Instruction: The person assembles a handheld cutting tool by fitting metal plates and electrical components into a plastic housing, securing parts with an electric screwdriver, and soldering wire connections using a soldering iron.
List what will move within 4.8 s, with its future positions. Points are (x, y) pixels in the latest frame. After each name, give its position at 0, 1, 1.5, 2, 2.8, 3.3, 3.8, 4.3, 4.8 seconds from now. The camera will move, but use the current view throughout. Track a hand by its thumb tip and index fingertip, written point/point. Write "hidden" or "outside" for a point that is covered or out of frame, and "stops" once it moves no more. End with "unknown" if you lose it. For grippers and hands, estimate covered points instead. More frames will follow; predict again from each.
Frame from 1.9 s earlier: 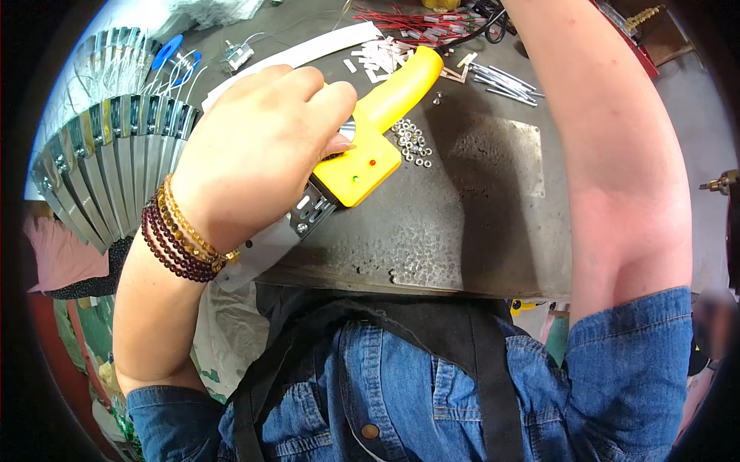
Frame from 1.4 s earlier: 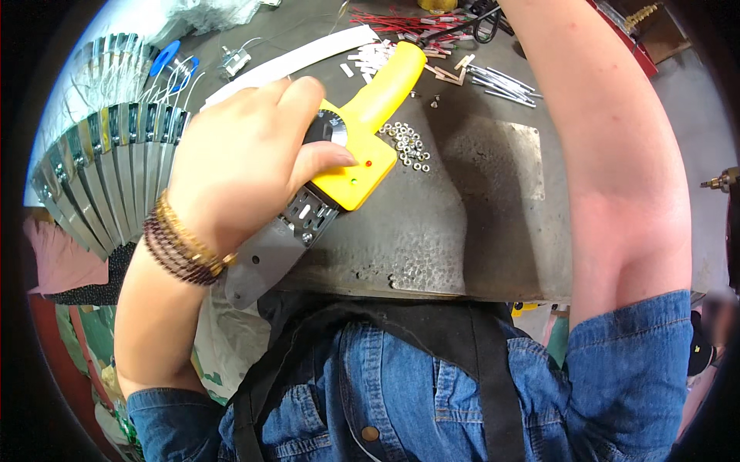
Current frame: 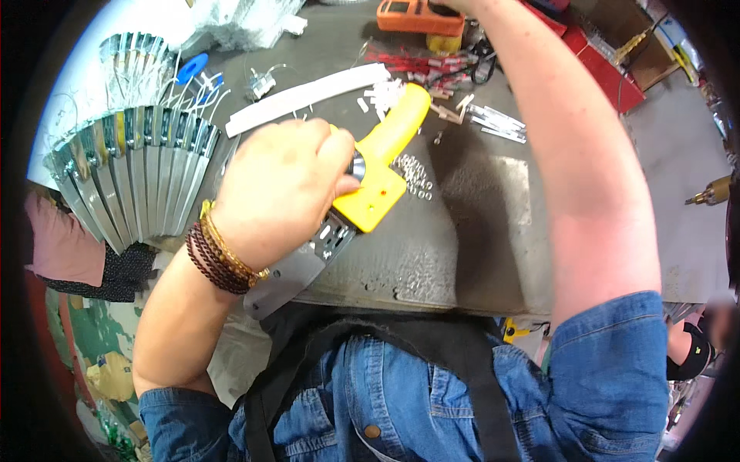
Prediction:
assembled yellow cutting tool with cord: (368, 187) (241, 342) (226, 363) (215, 411) hidden hidden hidden hidden hidden
metal blade plate with white wires: hidden hidden hidden hidden hidden hidden hidden (109, 198) (391, 266)
black rectangular plastic frame: hidden hidden hidden hidden hidden hidden hidden (603, 146) (558, 269)
left hand: (341, 190)/(333, 157) (276, 357)/(215, 278) (162, 372)/(170, 379) (225, 429)/(224, 425) (219, 331)/(212, 325) (229, 320)/(227, 311) (138, 276)/(118, 262) (125, 210)/(107, 224) (381, 305)/(396, 243)
right hand: (437, 4)/outside (57, 345)/(45, 193) (328, 318)/(297, 306) (355, 311)/(317, 304) (556, 143)/(555, 128) (494, 33)/(481, 23) (549, 30)/(545, 31) (618, 161)/(602, 141) (567, 282)/(552, 272)

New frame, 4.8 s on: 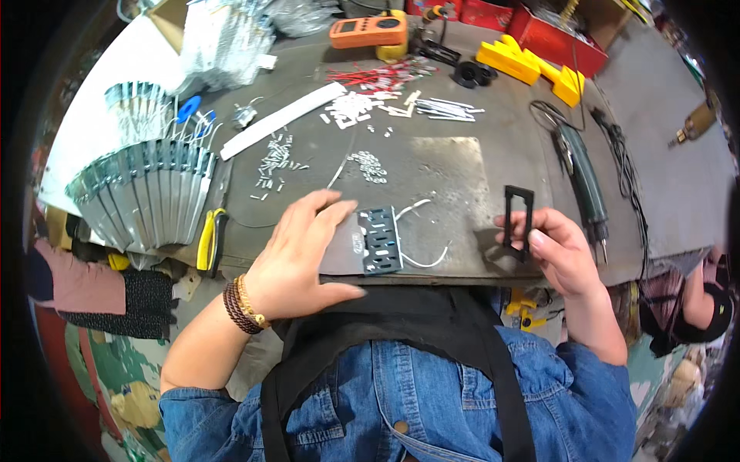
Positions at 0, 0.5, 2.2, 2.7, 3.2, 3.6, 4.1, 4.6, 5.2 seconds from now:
metal blade plate with white wires: (356, 241) (380, 257) (309, 251) (305, 246) (332, 249) stops
black rectangular plastic frame: (517, 222) (489, 208) (391, 248) (398, 248) (376, 238) stops
yellow housing half with dial hole: (509, 64) (509, 64) (509, 64) (515, 57) (519, 288) (500, 355) (482, 340) (469, 326) (455, 333)
yellow housing cover half: (511, 54) (511, 54) (511, 54) (520, 47) (490, 313) (501, 346) (495, 320) (509, 122) (495, 126)
left hand: (351, 277)/(350, 217) (409, 222)/(406, 212) (398, 270)/(402, 206) (394, 273)/(406, 207) (499, 239)/(485, 192) (491, 328)/(489, 253) (481, 341)/(490, 246) (448, 343)/(438, 311) (436, 376)/(425, 325)
right hand: (532, 235)/(516, 228) (496, 232)/(493, 220) (457, 208)/(466, 207) (526, 70)/(537, 41) (559, 284)/(594, 227) (499, 338)/(486, 277) (504, 382)/(489, 277) (514, 128)/(503, 98) (481, 104)/(479, 100)

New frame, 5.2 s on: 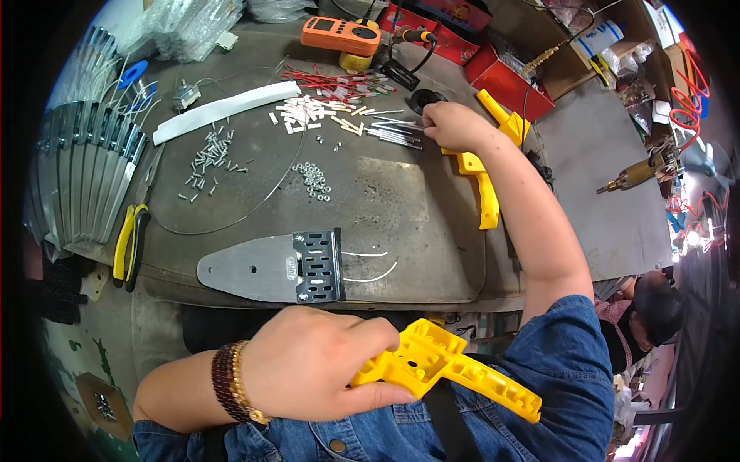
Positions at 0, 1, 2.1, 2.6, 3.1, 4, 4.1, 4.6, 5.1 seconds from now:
metal blade plate with white wires: (274, 267) (274, 267) (274, 267) (233, 264) (307, 265) (254, 260) stops
yellow housing half with dial hole: (421, 358) (344, 298) (383, 297) (403, 264) (371, 256) (363, 264) stops
dark green electric screwdriver: (515, 223) (515, 223) (515, 223) (515, 223) (515, 223) (568, 205) (582, 202) (550, 235) (531, 271)
long silver screw: hidden (420, 317) (381, 334) (363, 304) (338, 295) hidden hidden hidden hidden
long silver screw: hidden (428, 310) (322, 321) (361, 238) (336, 232) hidden hidden hidden hidden
left hand: (398, 399)/(380, 350) (279, 249)/(295, 287) (360, 229)/(343, 285) (334, 302)/(342, 221) (330, 300)/(343, 207) (363, 305)/(410, 249) stops
right hand: (428, 132)/(426, 127) (486, 314)/(463, 303) (461, 284)/(438, 245) (440, 288)/(438, 246) (413, 274)/(408, 237) (564, 210)/(572, 196) (579, 209)/(578, 193) (551, 269)/(546, 201) (574, 277)/(561, 241)

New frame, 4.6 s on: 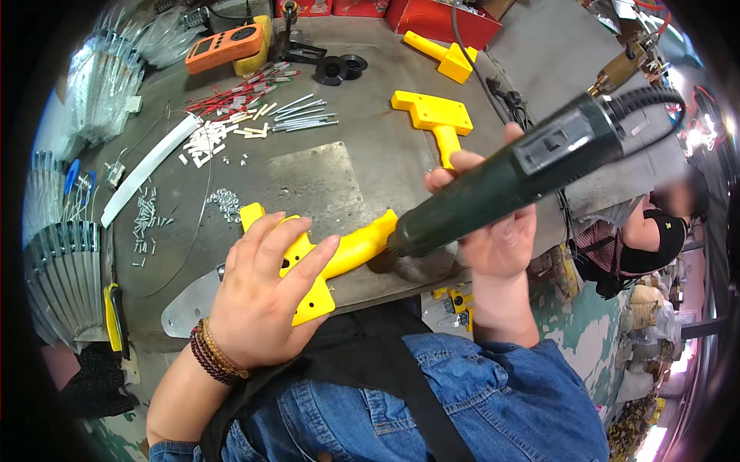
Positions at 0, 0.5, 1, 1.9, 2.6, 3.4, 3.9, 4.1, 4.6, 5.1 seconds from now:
metal blade plate with white wires: (194, 305) (194, 305) (194, 305) (194, 305) (194, 305) (200, 307) (201, 305) (201, 304) (210, 294) (202, 299)
yellow housing half with dial hole: (301, 271) (309, 270) (304, 271) (314, 262) stops
dark green electric screwdriver: (509, 179) (490, 233) (452, 236) (442, 234) (440, 241) (432, 252) stops
left hand: (316, 314)/(335, 246) (315, 317)/(336, 244) (310, 316)/(333, 240) (302, 295)/(302, 219) (194, 227)/(192, 224) (256, 327)/(250, 324) (261, 323)/(253, 315) (258, 327)/(251, 314) (261, 324)/(256, 318) (254, 332)/(250, 318)
right hand: (519, 229)/(498, 134) (563, 229)/(531, 182) (513, 220)/(490, 183) (517, 214)/(478, 173) (514, 221)/(484, 189) (505, 230)/(478, 196) (505, 232)/(478, 198) (506, 234)/(478, 198) (506, 238)/(481, 199) (507, 245)/(484, 192)

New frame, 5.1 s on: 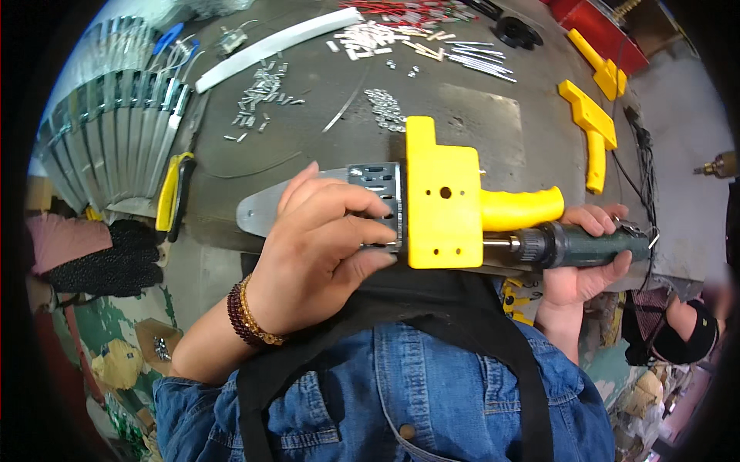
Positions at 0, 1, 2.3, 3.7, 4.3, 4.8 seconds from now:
metal blade plate with white wires: (312, 199) (365, 220) (337, 211) (362, 224) (364, 226) (352, 210)
black rectangular plastic frame: (402, 208) (394, 222) (398, 212) (405, 213) stops
dark green electric screwdriver: (584, 245) (603, 195) (591, 189) (591, 188) (587, 187) (632, 216)
left hand: (365, 257)/(374, 240) (397, 162)/(390, 132) (370, 124)/(371, 119) (375, 187)/(374, 167) (379, 185)/(381, 172) (359, 208)/(362, 161)
right hand: (632, 269)/(628, 213) (657, 208)/(644, 161) (649, 209)/(631, 155) (648, 207)/(632, 166) (643, 201)/(628, 162) (683, 253)/(677, 205)

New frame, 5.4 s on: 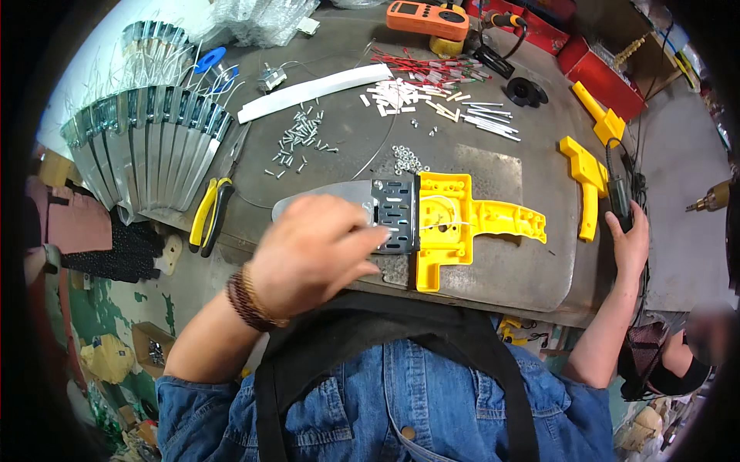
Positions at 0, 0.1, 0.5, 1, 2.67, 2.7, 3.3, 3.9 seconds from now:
metal blade plate with white wires: (353, 203) (347, 213) (347, 213) (347, 213) (348, 232) (347, 233) (363, 256) (299, 235)
black rectangular plastic frame: (416, 215) (417, 215) (417, 215) hidden (379, 232) (377, 232) (401, 258) hidden
yellow housing half with dial hole: (445, 219) (442, 223) (442, 223) (442, 223) (435, 234) (433, 234) (429, 258) (426, 273)
dark green electric screwdriver: (620, 196) (623, 202) (620, 228) stops
white-backed strip of green stickers: (313, 88) (313, 88) (315, 85) (394, 222) (316, 137) stops
left hand: (357, 250)/(373, 230) (315, 168)/(321, 148) (264, 109)/(271, 83) (247, 226)/(358, 157) (363, 254)/(372, 185) (364, 256)/(372, 187) (385, 284)/(405, 217) (419, 228)/(414, 215)
right hand: (613, 214)/(634, 202) (615, 217)/(635, 204) (572, 224)/(590, 200) (480, 251)/(485, 223) (487, 282)/(467, 263) (486, 282)/(468, 259) (585, 181)/(581, 172) (468, 92)/(472, 87)

